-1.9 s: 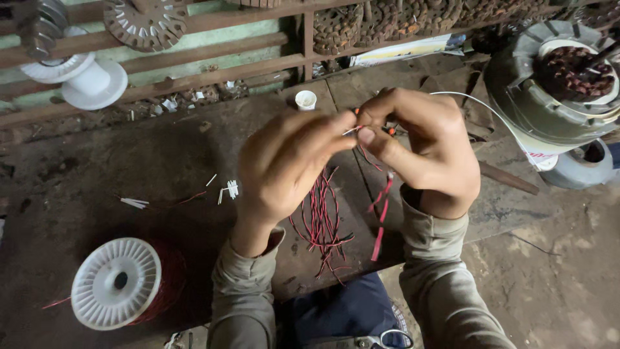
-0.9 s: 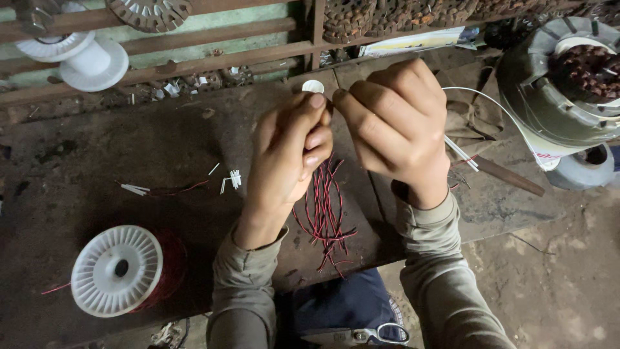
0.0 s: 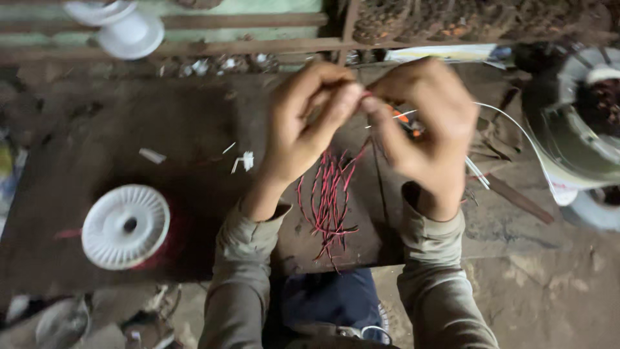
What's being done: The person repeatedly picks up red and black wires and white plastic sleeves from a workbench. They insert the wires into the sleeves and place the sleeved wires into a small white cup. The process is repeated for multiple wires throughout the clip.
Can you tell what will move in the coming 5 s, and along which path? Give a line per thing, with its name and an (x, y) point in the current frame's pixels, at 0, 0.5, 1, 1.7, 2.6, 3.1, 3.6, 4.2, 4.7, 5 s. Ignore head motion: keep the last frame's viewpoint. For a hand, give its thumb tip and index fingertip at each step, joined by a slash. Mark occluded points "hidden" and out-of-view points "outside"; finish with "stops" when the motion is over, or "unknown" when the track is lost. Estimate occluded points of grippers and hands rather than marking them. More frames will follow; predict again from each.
red and black wires with white sleeves: (368, 141) (281, 157) (191, 135) (180, 140) stops
twisted red and black wires: hidden hidden hidden hidden (289, 210) (286, 204) (289, 191) (315, 148) (326, 119) (310, 134)
left hand: (357, 95)/(353, 87) (259, 129)/(260, 117) (155, 121)/(160, 129) (308, 182)/(293, 169) (275, 168)/(276, 160) (280, 164)/(286, 157) (289, 162)/(291, 152) (310, 135)/(310, 126) (273, 142)/(271, 130) (278, 137)/(275, 131)
right hand: (372, 103)/(383, 95) (318, 128)/(313, 74) (368, 107)/(363, 67) (437, 73)/(436, 78) (378, 163)/(383, 152) (359, 146)/(366, 137) (360, 145)/(368, 135) (322, 145)/(317, 153) (331, 122)/(333, 123) (317, 134)/(320, 137)

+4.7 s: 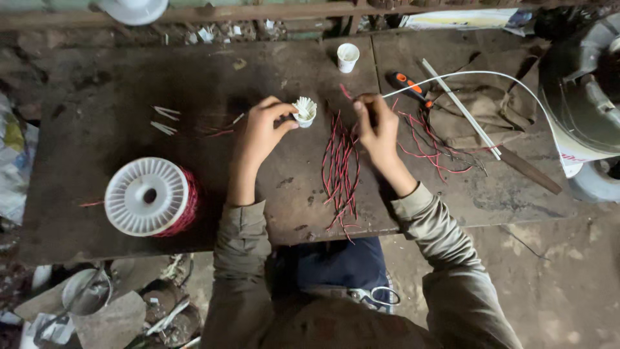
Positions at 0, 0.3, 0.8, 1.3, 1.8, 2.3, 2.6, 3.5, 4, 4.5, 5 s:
twisted red and black wires: (353, 100) (334, 115) (332, 118) (331, 124) (332, 122) (341, 116) (337, 120) (335, 125) (333, 129) (329, 132) (332, 135)
white plastic sleeve: hidden hidden (304, 105) (306, 107) (311, 110) (314, 108) (326, 115) (327, 125) (324, 129) (320, 136) (325, 141)
left hand: (296, 124)/(294, 112) (301, 118)/(298, 112) (290, 99)/(292, 96) (293, 102)/(293, 96) (302, 105)/(299, 99) (308, 110)/(307, 101) (327, 120)/(322, 112) (294, 122)/(291, 113) (295, 119)/(289, 113) (291, 103)/(290, 103) (289, 100)/(280, 93)
right hand: (358, 104)/(359, 104) (342, 116)/(344, 119) (340, 122)/(344, 122) (336, 128)/(342, 127) (340, 124)/(344, 123) (350, 114)/(350, 118) (345, 118)/(346, 119) (338, 121)/(340, 123) (335, 125)/(339, 129) (330, 130)/(335, 133) (331, 132)/(334, 136)

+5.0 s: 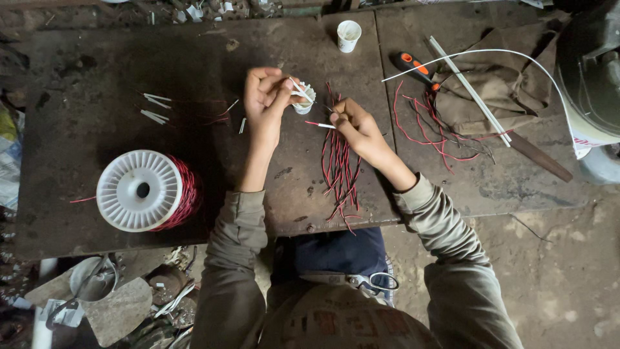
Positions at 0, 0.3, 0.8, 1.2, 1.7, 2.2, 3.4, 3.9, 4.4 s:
twisted red and black wires: (334, 120) (335, 119) (336, 116) (342, 111) (341, 109) (345, 122) (337, 119) (339, 123) (339, 125)
white plastic sleeve: (326, 126) (326, 126) (325, 120) (333, 112) (331, 110) (335, 126) (324, 117) (326, 123) (325, 125)
white plastic sleeve: (302, 92) (302, 91) (304, 90) (307, 90) (314, 95) (330, 112) (328, 109) (331, 114) (330, 117)
left hand: (288, 82)/(278, 73) (288, 81)/(274, 67) (302, 91)/(287, 66) (304, 96)/(300, 72) (312, 99)/(302, 85) (330, 117)/(324, 90) (290, 98)/(286, 94) (285, 84)/(283, 86) (285, 84)/(284, 86)
right hand: (334, 117)/(337, 121) (333, 116)/(336, 121) (335, 112)/(338, 115) (344, 104)/(344, 109) (343, 105)/(348, 106) (347, 102)/(344, 102) (338, 112)/(337, 111) stops

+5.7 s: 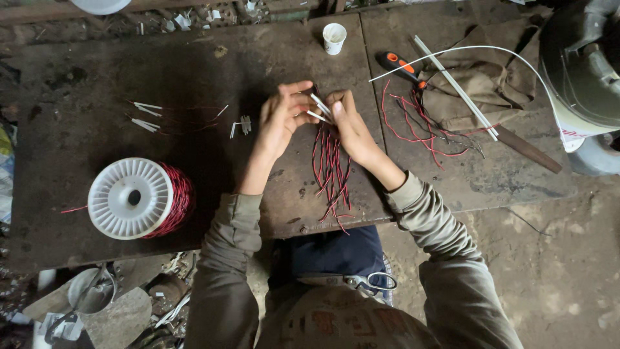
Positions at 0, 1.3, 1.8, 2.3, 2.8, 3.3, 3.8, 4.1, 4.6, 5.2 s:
twisted red and black wires: (332, 122) (326, 112) (324, 116) (386, 156) (384, 160) (405, 152) (400, 160) (393, 158) (381, 153) (348, 141)
white plastic sleeve: (318, 116) (322, 102) (321, 112) (331, 167) (359, 318) (364, 308) (368, 316) (366, 313) (363, 309) (344, 161)
white plastic sleeve: (325, 111) (324, 100) (323, 111) (334, 167) (365, 319) (370, 310) (374, 318) (373, 315) (370, 311) (353, 162)
white plastic sleeve: (319, 102) (325, 98) (324, 109) (337, 166) (372, 322) (377, 311) (382, 321) (380, 318) (377, 313) (355, 162)
left hand: (286, 91)/(308, 86) (316, 108)/(317, 98) (313, 106)/(316, 100) (325, 304)/(348, 307) (279, 326)/(327, 326) (317, 287)/(328, 280) (367, 218)/(383, 214) (368, 219)/(397, 216) (362, 282)/(375, 290) (341, 204)/(343, 206)
right hand: (338, 102)/(330, 105) (332, 105)/(328, 101) (329, 110)/(327, 111) (362, 272)/(368, 243) (328, 290)/(340, 268) (343, 279)/(356, 262) (334, 283)/(354, 263) (325, 282)/(343, 263) (336, 273)/(343, 262) (331, 156)/(328, 130)

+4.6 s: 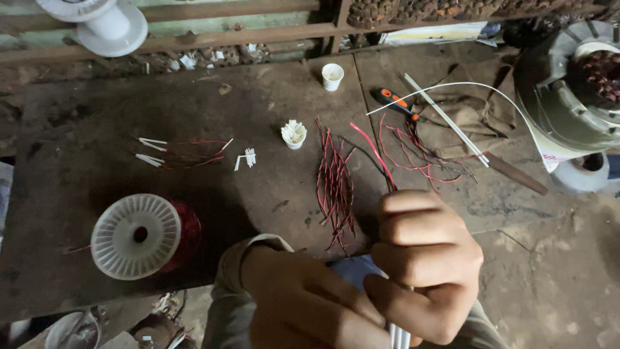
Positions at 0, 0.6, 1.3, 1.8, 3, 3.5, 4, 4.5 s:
twisted red and black wires: (392, 184) (369, 175) (335, 183) (349, 216) (310, 241) (341, 250) (361, 280) (310, 233)
white plastic sleeve: (392, 336) (367, 193) hidden hidden hidden hidden hidden hidden
white plastic sleeve: (399, 337) (374, 193) hidden hidden hidden hidden hidden hidden
white plastic sleeve: (406, 339) (376, 194) hidden hidden hidden hidden hidden hidden
left hand: (381, 311)/(397, 318) (362, 232)/(368, 234) (320, 199)/(318, 181) (339, 237)/(349, 223) outside (344, 257)/(350, 255) outside (363, 324)/(368, 307)
right hand: (369, 298)/(375, 287) (357, 188)/(350, 166) (348, 162)/(334, 156) (354, 177)/(343, 172) (381, 348)/(353, 316) (348, 201)/(340, 200) (374, 261)/(356, 252) (395, 331)/(357, 306)

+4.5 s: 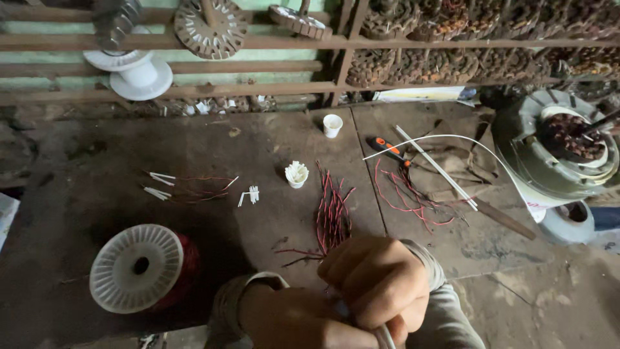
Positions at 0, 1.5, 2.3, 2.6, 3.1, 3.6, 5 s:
twisted red and black wires: (322, 258) (348, 179) (346, 184) (346, 190) (344, 192) (350, 186) (375, 211)
left hand: outside/(374, 331) (348, 182)/(344, 174) (337, 183)/(332, 167) (332, 184)/(329, 168) (341, 190)/(339, 172) (337, 183)/(337, 180) (369, 197)/(362, 178)
right hand: (399, 336)/(365, 321) (354, 187)/(348, 174) (350, 189)/(346, 178) (349, 196)/(349, 189) (352, 199)/(350, 188) (346, 189)/(346, 178) (382, 193)/(370, 183)

